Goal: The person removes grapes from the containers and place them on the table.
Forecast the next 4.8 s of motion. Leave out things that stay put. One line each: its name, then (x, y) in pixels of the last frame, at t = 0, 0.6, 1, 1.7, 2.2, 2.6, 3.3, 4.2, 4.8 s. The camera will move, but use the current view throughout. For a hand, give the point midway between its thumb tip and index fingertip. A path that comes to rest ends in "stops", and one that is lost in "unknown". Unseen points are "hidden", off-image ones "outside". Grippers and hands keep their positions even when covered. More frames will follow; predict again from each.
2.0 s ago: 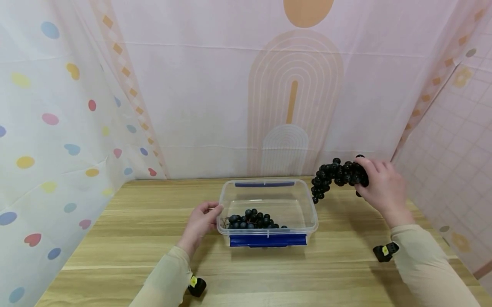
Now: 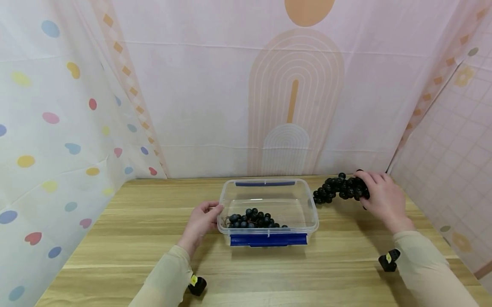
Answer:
large bunch of black grapes: (355, 188) (359, 189) (361, 191) (363, 194) stops
right hand: (346, 185) (350, 185) (350, 186) (353, 190) stops

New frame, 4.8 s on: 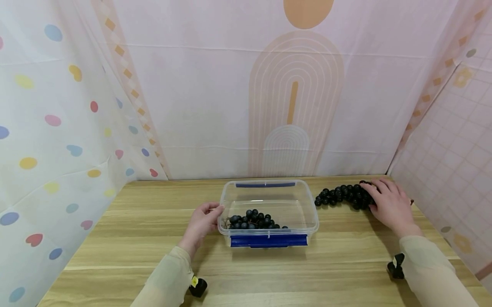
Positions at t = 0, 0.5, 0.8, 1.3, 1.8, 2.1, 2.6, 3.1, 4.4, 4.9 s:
right hand: (353, 194) (353, 193) (351, 192) (345, 191) (337, 190) (332, 189) (324, 186) (309, 186) (276, 202) (270, 205)

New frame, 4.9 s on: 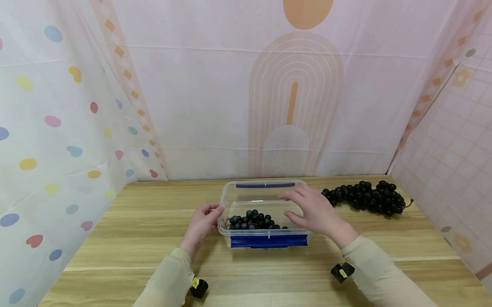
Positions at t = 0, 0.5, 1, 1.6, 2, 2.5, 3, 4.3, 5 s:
right hand: (270, 205) (265, 206) (261, 208) (258, 211) (256, 213) (254, 215) (252, 216) (250, 218) (248, 219)

